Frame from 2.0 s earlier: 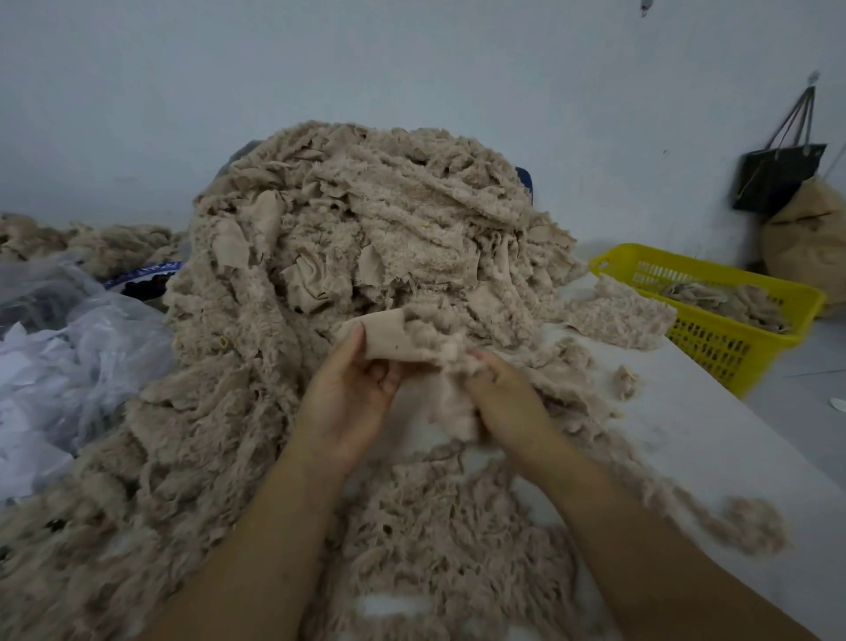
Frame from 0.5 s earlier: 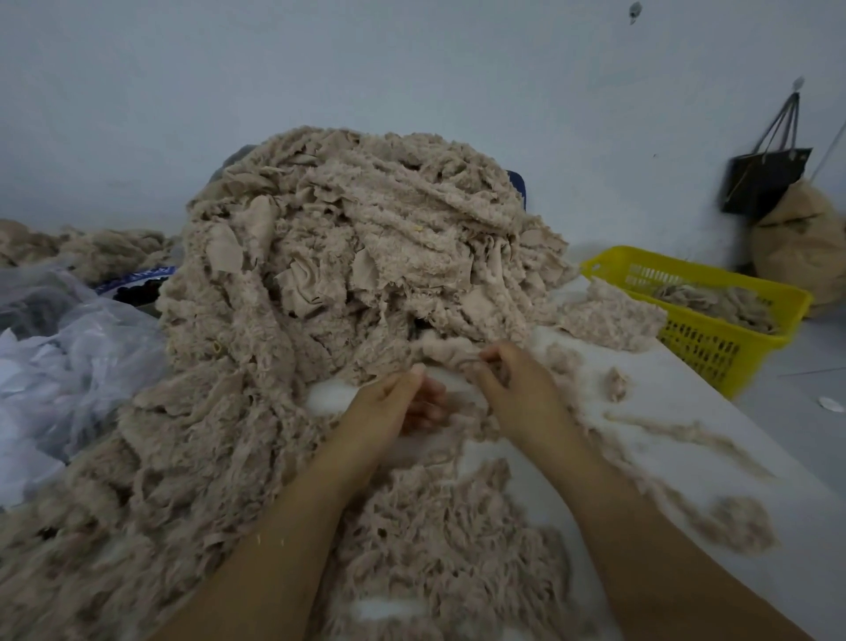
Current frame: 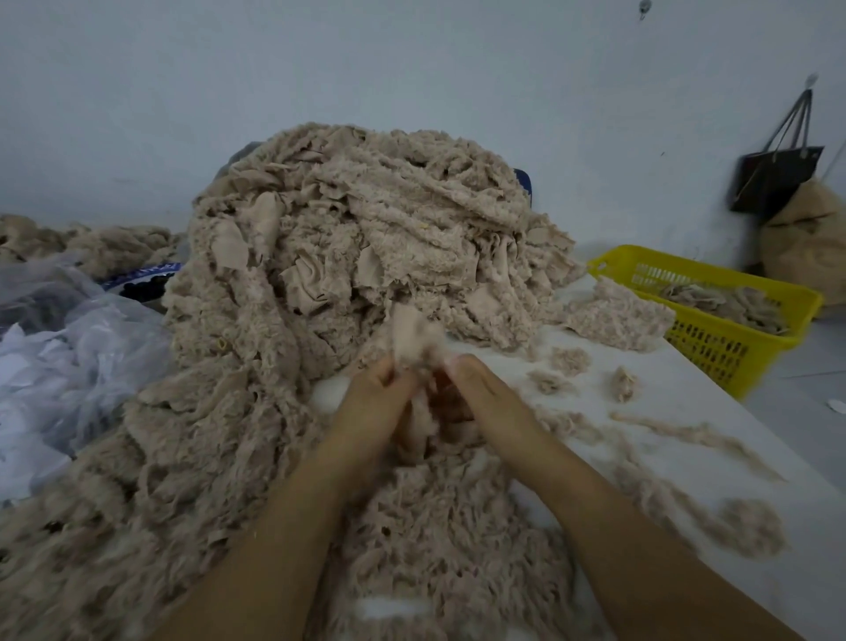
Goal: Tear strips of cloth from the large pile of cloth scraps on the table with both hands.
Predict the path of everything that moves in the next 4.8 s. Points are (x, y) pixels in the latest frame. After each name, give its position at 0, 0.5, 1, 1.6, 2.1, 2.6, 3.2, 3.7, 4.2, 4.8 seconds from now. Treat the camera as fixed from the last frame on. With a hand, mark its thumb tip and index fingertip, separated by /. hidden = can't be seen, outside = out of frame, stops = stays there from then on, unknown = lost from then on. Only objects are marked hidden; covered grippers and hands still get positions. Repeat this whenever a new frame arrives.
beige fleece cloth scrap: (416, 363) (450, 378) (401, 365) (377, 364) (367, 375) (373, 382) (379, 403) (370, 402) (366, 398) (623, 268)
left hand: (420, 363)/(431, 370) (399, 379)/(414, 381) (373, 353)/(409, 342) (339, 344)/(371, 324) (352, 342)/(370, 326) (355, 335)/(378, 331) (372, 349)/(384, 366) (343, 348)/(365, 366) (336, 346)/(370, 350) (417, 357)/(430, 353)
right hand: (444, 353)/(424, 380) (523, 317)/(477, 344) (407, 404)/(414, 395) (483, 325)/(478, 377) (519, 328)/(520, 362) (465, 355)/(478, 383) (435, 372)/(430, 384) (451, 353)/(462, 384) (464, 333)/(450, 369) (635, 307)/(578, 305)

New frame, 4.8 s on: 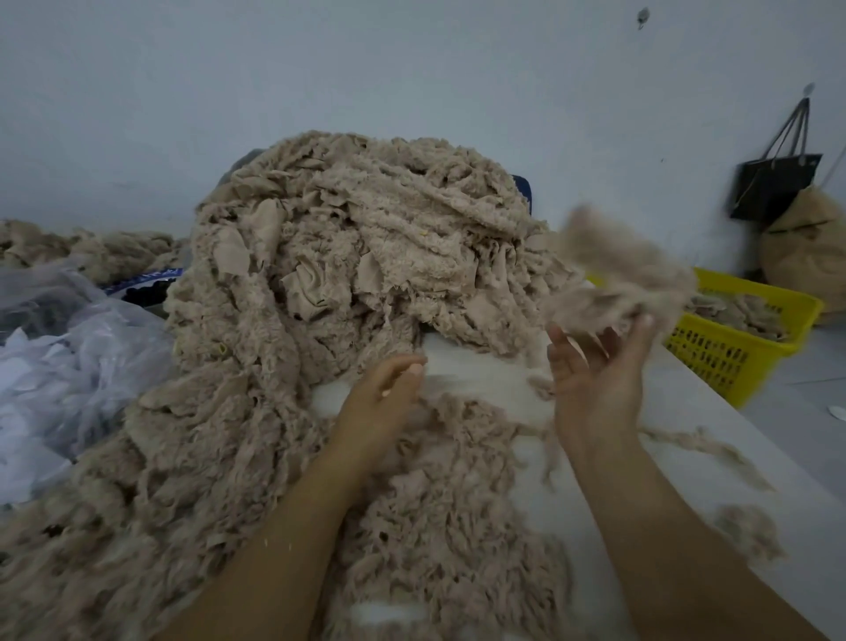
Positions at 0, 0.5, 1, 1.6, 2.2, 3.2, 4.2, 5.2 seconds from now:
fuzzy beige cloth scrap: hidden (404, 350) (432, 360) (406, 384) (457, 378) (444, 384) (440, 414) (404, 403)
left hand: (415, 363)/(429, 358) (386, 368)/(403, 368) (433, 371)/(467, 385) (374, 348)/(395, 365) (465, 383)/(474, 410) (463, 376)/(464, 398) (431, 364)/(439, 362) (396, 355)/(402, 332)
right hand: (631, 314)/(575, 312) (462, 366)/(451, 380) (456, 385)/(449, 396) (449, 374)/(437, 385) (464, 349)/(461, 371) (455, 351)/(450, 395) (508, 351)/(510, 355) (434, 377)/(437, 415)

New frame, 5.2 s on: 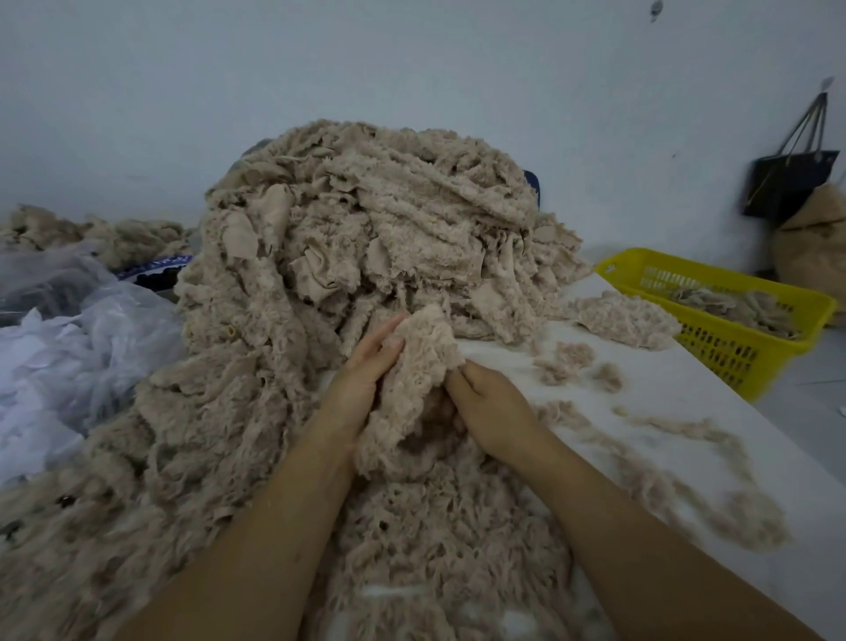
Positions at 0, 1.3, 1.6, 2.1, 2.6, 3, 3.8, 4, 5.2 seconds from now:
fuzzy beige cloth scrap: (410, 386) (393, 365) (411, 349) (485, 346) hidden hidden hidden hidden hidden
fuzzy beige cloth strip: hidden hidden hidden hidden (295, 316) (389, 324) (424, 316) (418, 316) (418, 308)
left hand: (402, 338)/(408, 315) (357, 325)/(384, 330) (383, 337)/(403, 321) (432, 344)/(449, 330) (310, 336)/(310, 341) (452, 366)/(458, 378) (359, 322)/(358, 344) (430, 333)/(445, 360) (357, 312)/(362, 326)
right hand: (440, 361)/(442, 397) (526, 308)/(521, 324) (466, 327)/(466, 331) (491, 325)/(480, 353) (526, 317)/(489, 337) (438, 344)/(418, 360) (505, 320)/(493, 333) (483, 323)/(475, 345) (489, 330)/(488, 337)

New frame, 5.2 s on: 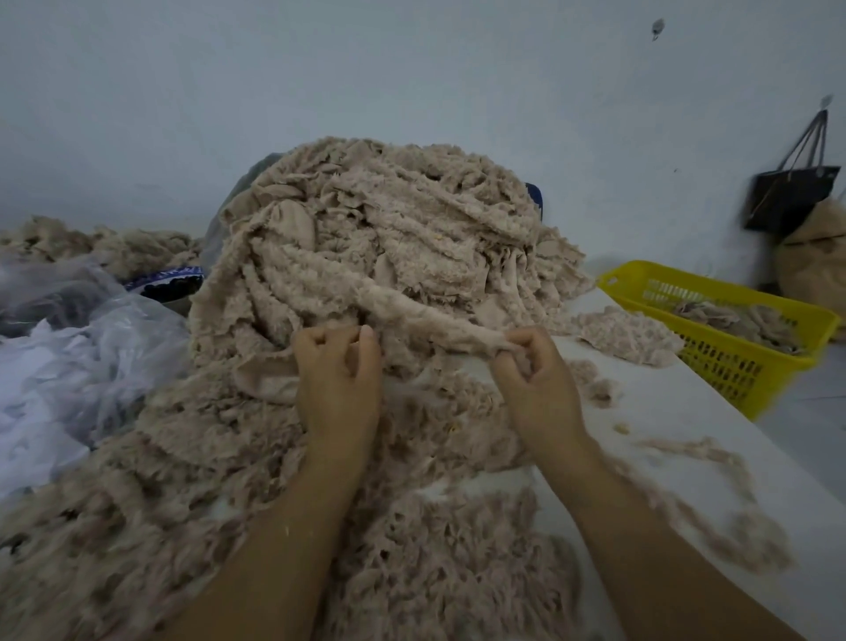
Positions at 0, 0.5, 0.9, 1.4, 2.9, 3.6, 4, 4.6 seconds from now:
fuzzy beige cloth strip: (423, 325) (360, 393) (408, 364) (462, 346) (355, 335) (434, 345) (427, 352) (461, 377)
left hand: (363, 328)/(367, 342) (325, 345)/(339, 336) (411, 355)/(428, 354) (293, 340)/(311, 345) (349, 337)/(356, 329) (438, 346)/(454, 377) (426, 375)/(413, 412) (432, 389)/(432, 387)
right hand: (493, 348)/(492, 355) (428, 424)/(444, 449) (406, 400)/(433, 420) (474, 346)/(455, 362) (500, 341)/(506, 344) (472, 340)/(464, 351) (450, 357)/(449, 346) (519, 344)/(519, 375)

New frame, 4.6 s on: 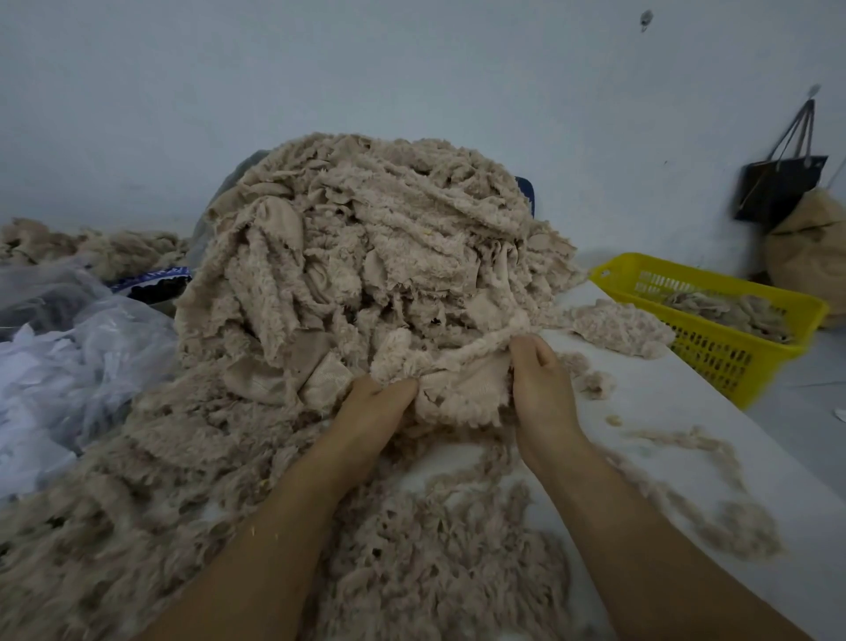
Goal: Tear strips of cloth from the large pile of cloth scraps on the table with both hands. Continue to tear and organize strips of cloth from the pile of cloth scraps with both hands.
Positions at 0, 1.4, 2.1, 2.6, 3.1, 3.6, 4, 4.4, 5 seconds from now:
fuzzy beige cloth strip: (452, 373) (386, 364) (628, 310) hidden hidden hidden hidden hidden hidden
smooth-backed beige cloth piece: hidden hidden hidden (340, 348) (433, 354) (419, 391) (456, 357) (434, 381) (454, 425)
left hand: (423, 385)/(424, 383) (380, 335)/(399, 330) (358, 335)/(340, 324) (343, 350)/(343, 359) (490, 399)/(488, 402) (365, 338)/(365, 358) (275, 347)/(291, 335) (367, 328)/(404, 344) (473, 396)/(465, 428)
right hand: (509, 339)/(510, 369) (492, 337)/(487, 399) (642, 313)/(584, 315) (506, 328)/(477, 355) (460, 351)/(430, 373) (443, 354)/(425, 359) (505, 334)/(490, 364) (459, 345)/(452, 376) (446, 360)/(440, 386)

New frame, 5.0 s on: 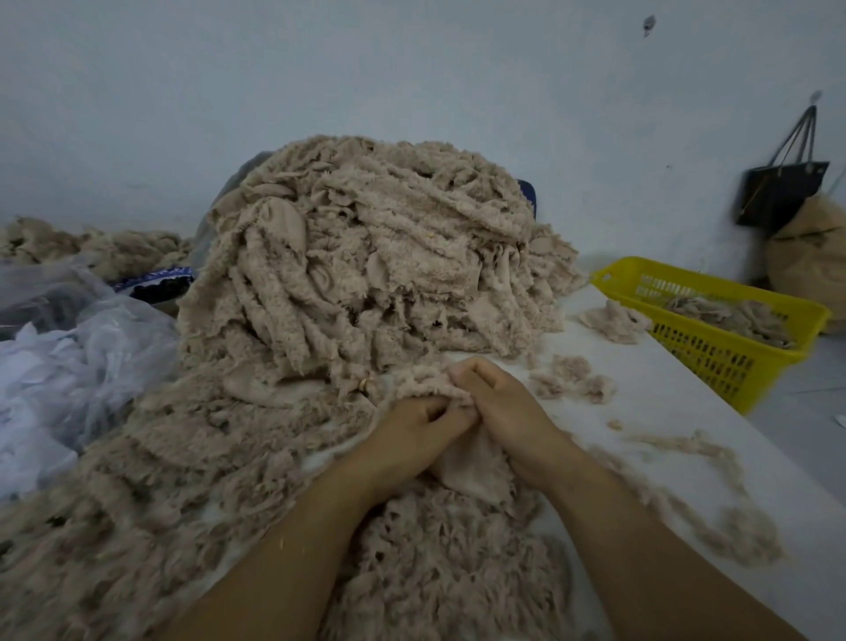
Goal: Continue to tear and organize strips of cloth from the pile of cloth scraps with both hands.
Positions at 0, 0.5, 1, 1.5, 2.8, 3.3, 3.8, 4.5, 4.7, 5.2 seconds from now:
smooth-backed beige cloth piece: (456, 430) (441, 404) (447, 384) (457, 393) (467, 406) (538, 342) hidden hidden hidden hidden
shaggy beige cloth strip: hidden hidden hidden hidden hidden hidden (327, 343) (428, 360) (411, 365) (411, 389)
left hand: (476, 401)/(468, 433) (432, 359)/(438, 388) (345, 337)/(358, 336) (419, 353)/(431, 352) (450, 381)/(454, 360) (350, 331)/(361, 341) (327, 338)/(342, 352) (428, 349)/(455, 380) (396, 338)/(426, 345) (390, 328)/(403, 343)
right hand: (448, 364)/(442, 390) (436, 367)/(434, 387) (484, 356)/(468, 382) (470, 345)/(473, 333) (457, 354)/(448, 355) (579, 314)/(555, 312) (516, 337)/(488, 353) (463, 341)/(447, 361) (431, 362)/(407, 391) (506, 326)/(501, 375)

